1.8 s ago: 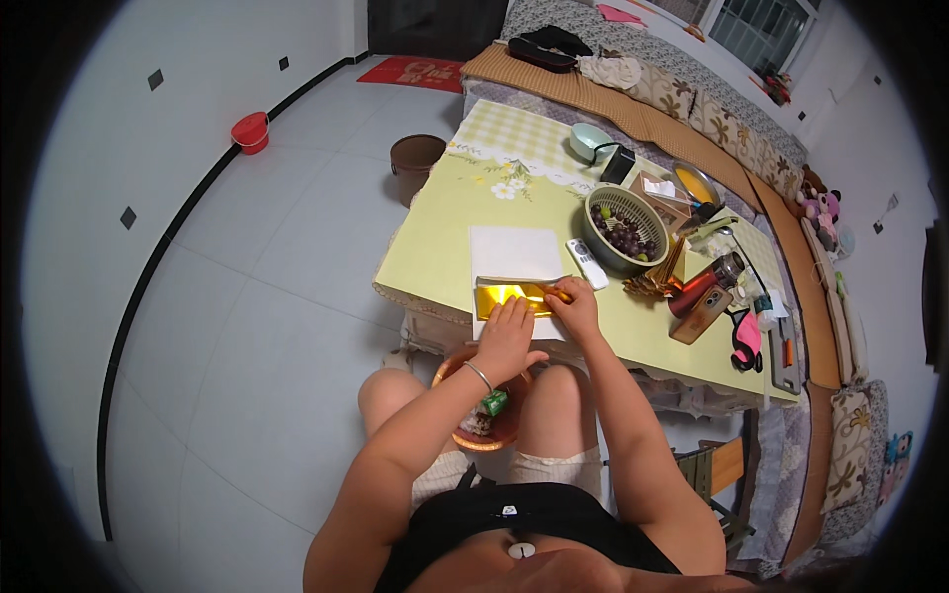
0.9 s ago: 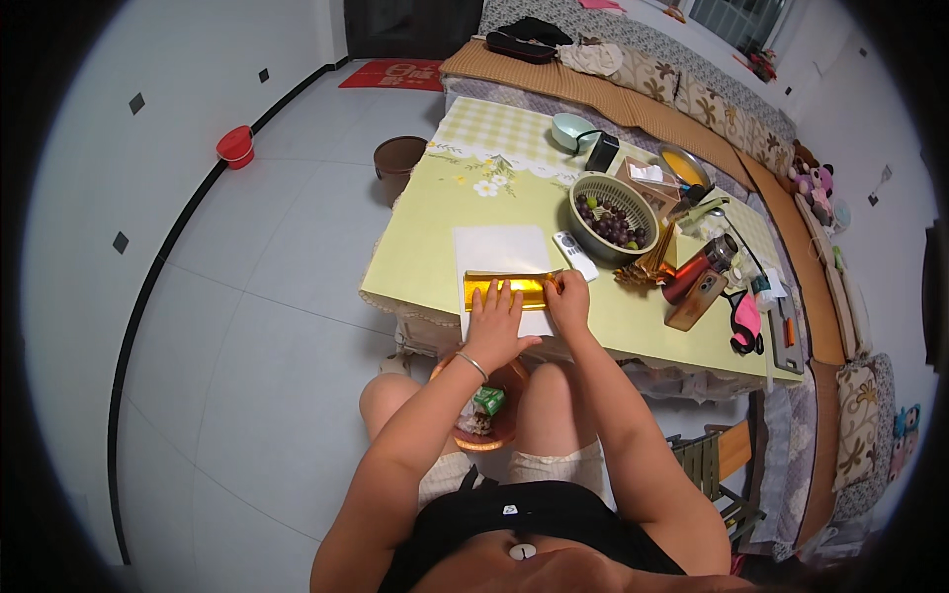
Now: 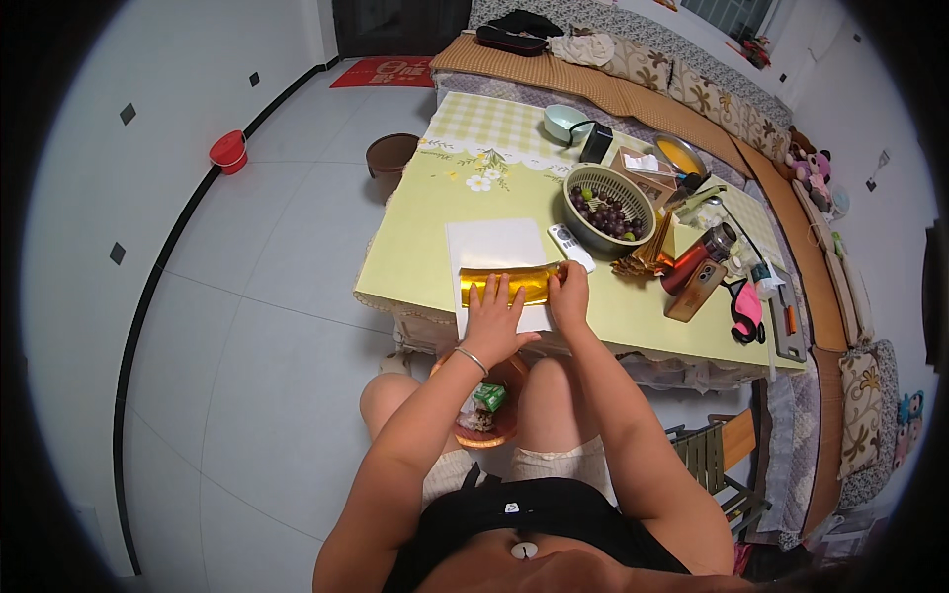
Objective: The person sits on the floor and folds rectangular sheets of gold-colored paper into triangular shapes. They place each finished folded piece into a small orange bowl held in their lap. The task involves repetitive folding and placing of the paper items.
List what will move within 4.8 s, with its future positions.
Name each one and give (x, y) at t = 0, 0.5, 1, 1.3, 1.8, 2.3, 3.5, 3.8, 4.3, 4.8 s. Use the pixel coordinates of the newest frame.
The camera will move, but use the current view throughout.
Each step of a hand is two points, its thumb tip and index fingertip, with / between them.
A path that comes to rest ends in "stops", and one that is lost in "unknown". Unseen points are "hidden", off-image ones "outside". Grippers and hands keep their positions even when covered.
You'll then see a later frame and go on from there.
left hand: (535, 336)/(520, 286) (528, 342)/(515, 285) (502, 315)/(478, 268) (523, 334)/(518, 295) (510, 312)/(498, 278) (526, 317)/(519, 312) (516, 297)/(508, 303) (516, 300)/(509, 299) (485, 316)/(488, 294) (477, 313)/(486, 305)
right hand: (552, 276)/(560, 269) (507, 317)/(521, 275) (515, 328)/(540, 285) (515, 337)/(534, 290) (541, 321)/(539, 303) (548, 310)/(548, 301) (518, 330)/(525, 290) (514, 338)/(521, 291) (531, 318)/(520, 300) (534, 300)/(529, 295)

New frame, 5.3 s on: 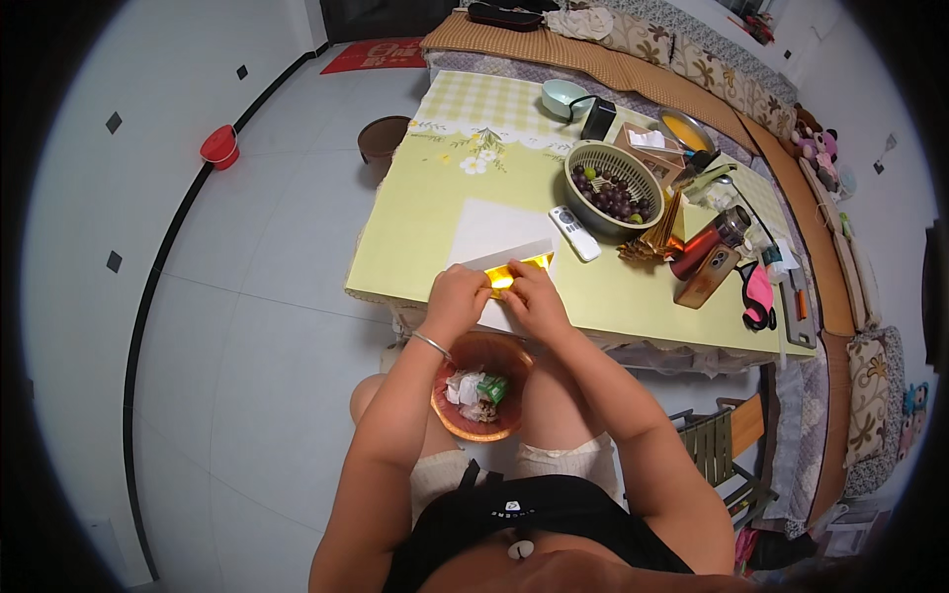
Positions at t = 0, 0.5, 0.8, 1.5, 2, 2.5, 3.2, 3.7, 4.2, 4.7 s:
left hand: (485, 291)/(483, 282) (477, 279)/(471, 258) (477, 280)/(470, 256) (480, 291)/(477, 288) (490, 280)/(491, 268) (509, 310)/(489, 272) (515, 346)/(507, 287) (515, 349)/(516, 295) (500, 312)/(497, 276) (494, 310)/(499, 287)
right hand: (504, 298)/(512, 292) (508, 296)/(516, 296) (509, 297)/(508, 276) (510, 293)/(503, 266) (524, 272)/(510, 251) (527, 288)/(523, 256) (526, 292)/(523, 255) (523, 303)/(523, 255) (525, 315)/(526, 254) (528, 317)/(527, 257)

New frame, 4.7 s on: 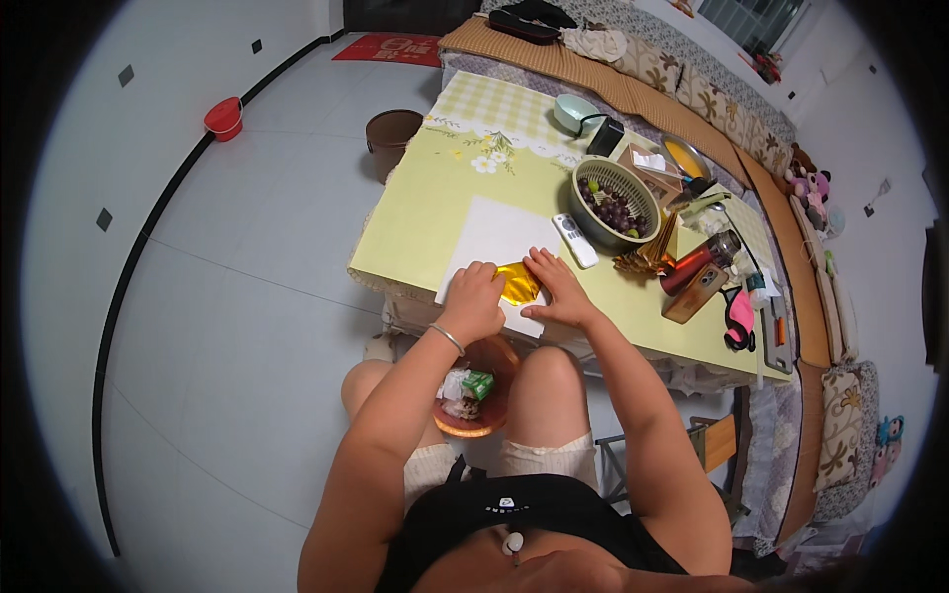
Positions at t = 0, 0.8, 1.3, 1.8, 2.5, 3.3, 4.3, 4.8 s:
gold foil paper: (516, 283) (519, 292) (522, 268) (505, 231) (510, 239) (497, 258) (412, 416) (426, 404)
left hand: (492, 305)/(499, 283) (494, 304)/(497, 290) (488, 273)/(488, 273) (468, 252)/(465, 243) (460, 251)/(457, 244) (436, 273)/(437, 272) (370, 447)/(372, 444) (382, 427)/(385, 423)
right hand: (523, 315)/(527, 258) (525, 315)/(528, 266) (556, 276)/(554, 269) (554, 233)/(552, 228) (558, 253)/(561, 247) (544, 267)/(540, 260) (464, 410)/(454, 408) (475, 396)/(467, 398)

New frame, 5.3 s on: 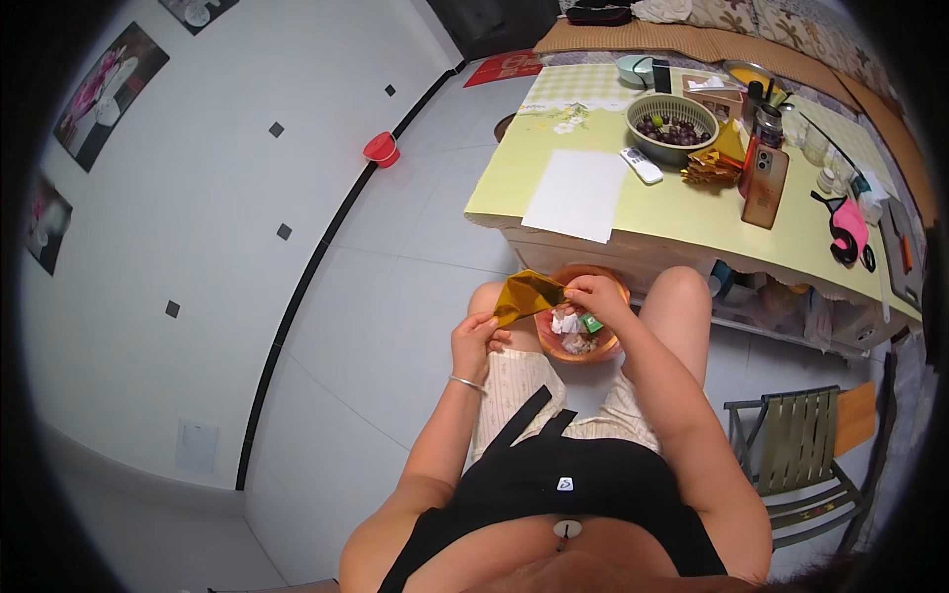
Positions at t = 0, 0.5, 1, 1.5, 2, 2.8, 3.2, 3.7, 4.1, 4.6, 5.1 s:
gold foil paper: (526, 295) (523, 295) (512, 298) (508, 302) (503, 302) (507, 303) (509, 313) (516, 319) stops
left hand: (493, 319)/(495, 315) (487, 324)/(489, 316) (474, 324)/(481, 319) (468, 328)/(472, 323) (465, 331)/(468, 326) (469, 329)/(472, 325) (476, 332)/(477, 327) (477, 332)/(478, 326) (478, 333)/(480, 326) (486, 329)/(482, 319) (486, 331)/(483, 324)
right hand: (566, 293)/(562, 294) (563, 290)/(560, 295) (552, 293)/(550, 299) (544, 288)/(538, 298) (543, 277)/(533, 293) (539, 292)/(529, 297) (545, 302)/(534, 298) (552, 295)/(543, 290) (555, 287)/(545, 289) (551, 291)/(545, 272) (553, 291)/(549, 286)

